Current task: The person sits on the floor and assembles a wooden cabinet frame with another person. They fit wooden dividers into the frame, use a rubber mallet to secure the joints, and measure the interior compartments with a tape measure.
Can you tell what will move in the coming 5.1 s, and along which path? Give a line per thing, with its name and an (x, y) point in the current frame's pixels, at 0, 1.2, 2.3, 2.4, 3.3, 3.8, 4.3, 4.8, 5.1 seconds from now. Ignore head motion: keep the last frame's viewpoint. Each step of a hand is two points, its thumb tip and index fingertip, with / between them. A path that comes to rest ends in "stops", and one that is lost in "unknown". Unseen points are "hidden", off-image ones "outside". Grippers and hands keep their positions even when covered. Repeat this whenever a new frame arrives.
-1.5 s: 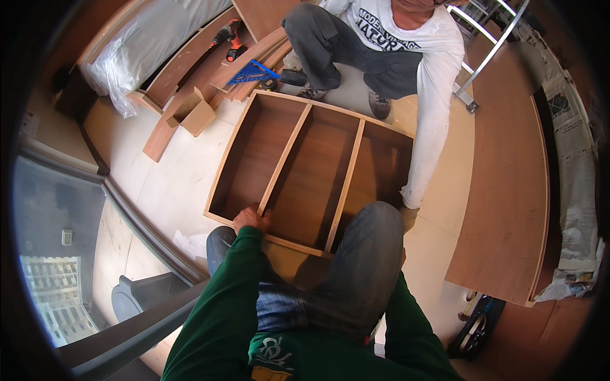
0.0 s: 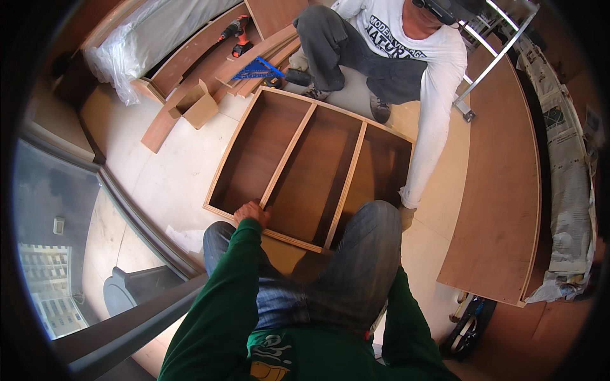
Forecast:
right hand: (390, 246)/(388, 254) (432, 374)/(434, 366) (376, 250)/(381, 254) (380, 246)/(384, 250) (382, 252)/(387, 255) (380, 253)/(384, 255) (382, 247)/(385, 250) (381, 270)/(384, 277) (292, 293)/(278, 228)

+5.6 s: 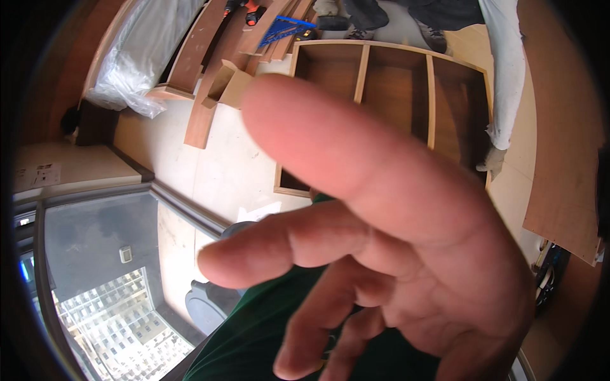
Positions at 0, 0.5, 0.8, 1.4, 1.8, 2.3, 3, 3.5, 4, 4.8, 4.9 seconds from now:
wooden cabinet frame with dividers: (391, 107) (364, 132) (367, 131) (369, 128) (357, 125) (360, 128) stops
left hand: (353, 174)/(335, 172) (331, 190)/(315, 186) (328, 186)/(313, 182) (330, 184)/(315, 180) (336, 181)/(320, 179) (336, 182)/(319, 179) (333, 184)/(318, 180) stops
right hand: outside/(260, 344) (413, 160)/(418, 158) (418, 167)/(419, 167) (412, 157)/(412, 165) (423, 140)/(417, 152) (442, 134)/(427, 143) (457, 137)/(438, 140) (452, 136)/(438, 140) (455, 137)/(439, 140) (459, 138)/(442, 141) (443, 138)/(432, 138)

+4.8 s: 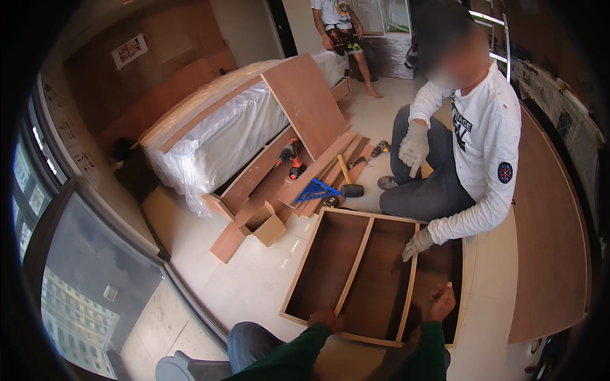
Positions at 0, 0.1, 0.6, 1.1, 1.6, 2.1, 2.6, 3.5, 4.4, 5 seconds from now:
left hand: (343, 315)/(332, 309) (341, 316)/(329, 310) (335, 318)/(326, 312) (333, 302)/(320, 284) (361, 281)/(342, 254) (343, 319)/(328, 306) (343, 318)/(328, 308) (343, 320)/(328, 309) (340, 321)/(325, 307) (342, 314)/(328, 312)
right hand: (450, 281)/(437, 285) (436, 282)/(429, 284) (366, 319)/(373, 324) (444, 292)/(465, 270) (441, 293)/(455, 262) (462, 290)/(450, 280) (456, 284)/(444, 274) (456, 284)/(443, 275) (460, 282)/(445, 274) (420, 276)/(414, 268)

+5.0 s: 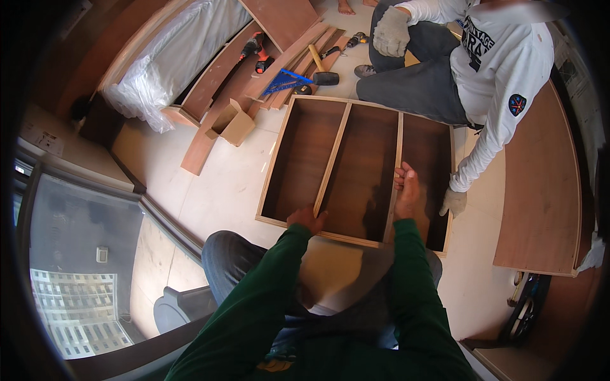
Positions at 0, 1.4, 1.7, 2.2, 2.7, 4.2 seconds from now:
right hand: (412, 172)/(404, 164) (359, 211)/(370, 201) (359, 211)/(369, 201) (358, 206)/(366, 200) (360, 209)/(359, 198) (363, 219)/(366, 207)

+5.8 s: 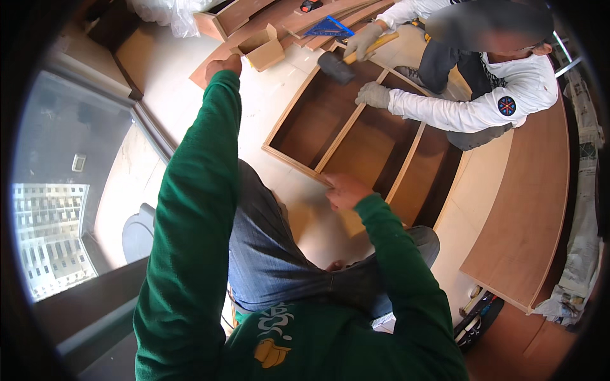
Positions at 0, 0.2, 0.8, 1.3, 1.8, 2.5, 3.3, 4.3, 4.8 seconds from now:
left hand: (234, 60)/(221, 69) (202, 91)/(197, 100) (199, 94)/(192, 104) (201, 90)/(195, 102) (204, 87)/(198, 101) (208, 86)/(202, 100) (207, 86)/(199, 100) (210, 81)/(203, 97) (224, 83)/(208, 95)
right hand: (334, 196)/(332, 189) (349, 198)/(348, 192) (406, 210)/(407, 202) (403, 212)/(401, 206) (400, 214)/(398, 208) (401, 213)/(399, 205) (401, 207)/(401, 204) (401, 206)/(402, 203) (455, 210)/(455, 204)

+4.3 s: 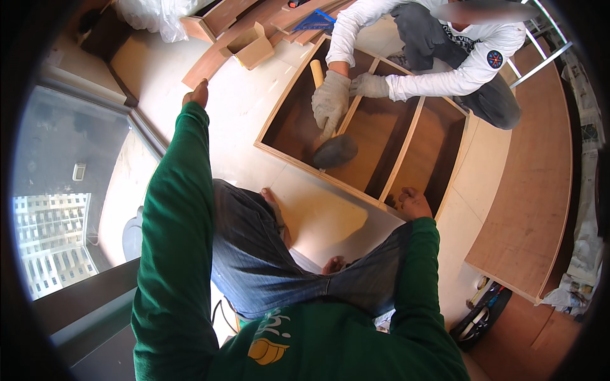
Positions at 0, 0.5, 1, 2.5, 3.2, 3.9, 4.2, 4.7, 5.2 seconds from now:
left hand: (203, 80)/(198, 96) (216, 80)/(202, 94) (224, 77)/(209, 90) (235, 75)/(220, 90) (232, 83)/(219, 91) (240, 78)/(223, 89) (219, 82)/(204, 92) (259, 53)/(239, 51) (341, 34)/(329, 26)
right hand: (403, 195)/(404, 191) (460, 196)/(459, 190) (455, 210)/(451, 209) (456, 204)/(450, 202) unknown

